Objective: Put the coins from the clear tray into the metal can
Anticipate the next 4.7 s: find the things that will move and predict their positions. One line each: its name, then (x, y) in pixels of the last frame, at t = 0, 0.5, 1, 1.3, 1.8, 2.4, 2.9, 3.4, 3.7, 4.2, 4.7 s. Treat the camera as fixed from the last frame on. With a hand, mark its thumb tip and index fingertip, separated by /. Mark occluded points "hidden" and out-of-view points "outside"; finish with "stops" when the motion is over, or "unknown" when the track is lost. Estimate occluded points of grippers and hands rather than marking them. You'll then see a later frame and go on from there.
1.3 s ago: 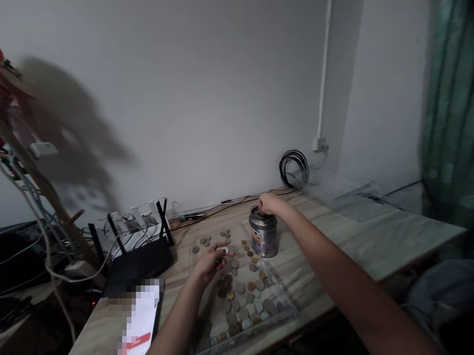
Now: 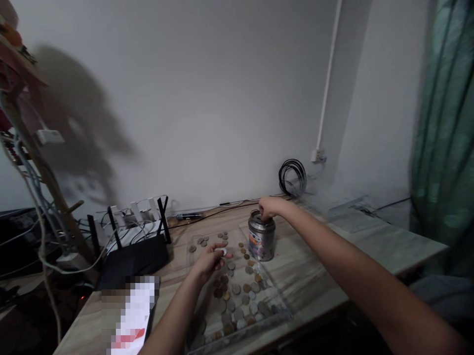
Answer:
silver coin: (224, 251) (223, 250) (220, 243) (219, 242) (261, 213) hidden hidden hidden hidden hidden hidden
left hand: (226, 252)/(227, 245) (226, 252)/(227, 246) (220, 245)/(219, 237) (220, 243)/(219, 235) (219, 257)/(221, 245) (215, 243)/(222, 244) (216, 242)/(225, 245) (212, 239)/(223, 243) (210, 237)/(224, 243) (212, 238)/(224, 242) (208, 233)/(224, 237)
right hand: (265, 220)/(264, 218) (263, 219)/(262, 216) (230, 223)/(229, 224) (220, 245)/(218, 244) (262, 211)/(260, 211) (224, 244)/(222, 244) (249, 213)/(247, 214) (250, 213)/(247, 213) (217, 261)/(213, 260) (259, 210)/(255, 208) (236, 228)/(232, 226)

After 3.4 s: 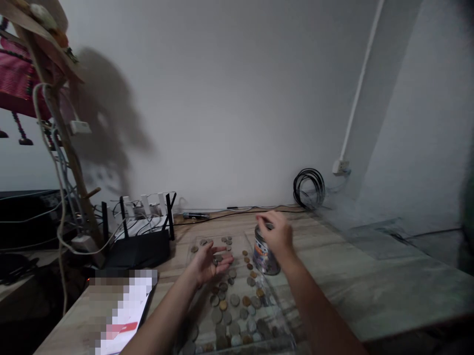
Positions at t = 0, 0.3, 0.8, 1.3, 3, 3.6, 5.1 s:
handful of coins: hidden hidden hidden hidden hidden (248, 307) (264, 319)
left hand: (215, 242)/(226, 248) (214, 240)/(227, 248) (215, 240)/(227, 247) (211, 235)/(228, 242) (184, 233)/(192, 232) (194, 237)/(198, 236) (200, 239)/(202, 238)
right hand: (258, 220)/(254, 219) (218, 265)/(214, 264) (268, 219)/(264, 216) (241, 234)/(237, 232) unknown

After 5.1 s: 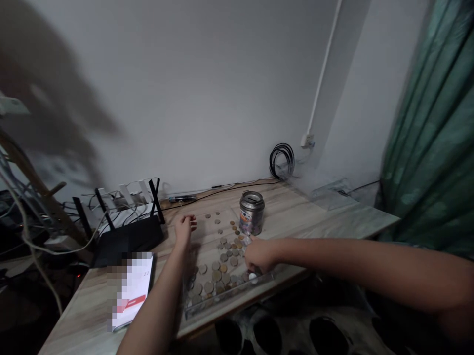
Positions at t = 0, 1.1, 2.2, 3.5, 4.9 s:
handful of coins: (252, 266) (246, 264) (247, 268) (208, 230) (208, 233)
left hand: (191, 217)/(193, 216) (197, 219)/(199, 219) (199, 220)/(202, 221) (206, 215)/(217, 228) (210, 227)/(214, 228)
right hand: (264, 267)/(259, 273) (260, 276)/(243, 269) (258, 278)/(254, 280) (207, 232)/(205, 229) (222, 206)/(221, 208)

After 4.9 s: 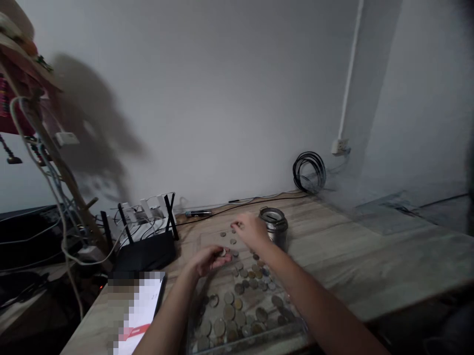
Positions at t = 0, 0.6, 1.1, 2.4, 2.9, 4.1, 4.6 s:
left hand: (223, 248)/(228, 250) (220, 242)/(225, 244) (211, 231)/(226, 241) (210, 230)/(226, 237) (208, 235)/(215, 238) stops
right hand: (235, 225)/(234, 226) (263, 206)/(263, 207) (221, 252)/(218, 249) unknown

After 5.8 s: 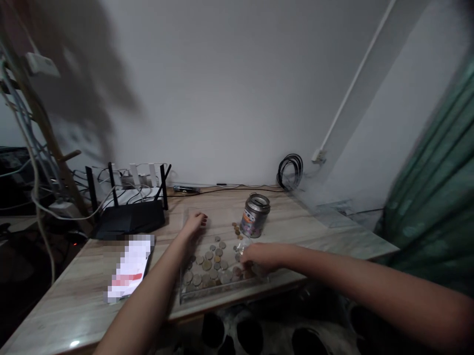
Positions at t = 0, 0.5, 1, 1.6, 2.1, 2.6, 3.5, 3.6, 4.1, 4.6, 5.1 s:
handful of coins: (248, 265) (247, 265) (247, 266) (247, 266) (229, 231) (204, 229) (208, 226) stops
left hand: (204, 216)/(207, 218) (205, 216)/(207, 218) (205, 217)/(208, 218) (206, 218)/(208, 219) (214, 214)/(218, 227) (211, 213)/(214, 222) (212, 223)/(215, 220) (213, 222)/(215, 220) (216, 218)/(217, 213) (212, 224)/(215, 223) (213, 221)/(214, 216)
right hand: (262, 271)/(249, 272) (259, 270)/(253, 271) (259, 270)/(257, 275) (258, 273)/(250, 278) (231, 242)/(224, 241) (210, 221)/(207, 222) (263, 196)/(261, 196) (261, 196)/(258, 195) (211, 219)/(211, 225) (253, 192)/(251, 191) (258, 193)/(257, 192)

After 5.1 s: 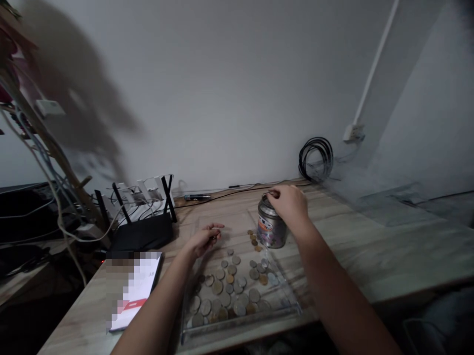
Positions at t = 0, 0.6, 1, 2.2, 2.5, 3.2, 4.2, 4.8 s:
left hand: (221, 232)/(223, 226) (225, 233)/(228, 223) (219, 241)/(227, 234) (226, 237)/(225, 236) (227, 237)/(224, 236) (224, 230)/(225, 232) (219, 237)/(222, 227) (219, 227)/(225, 233)
right hand: (270, 194)/(268, 193) (221, 233)/(220, 232) (276, 197)/(273, 196) (252, 199)/(248, 199) (277, 198)/(273, 198) (220, 230)/(228, 236) (260, 194)/(258, 193) (224, 246)/(220, 243)

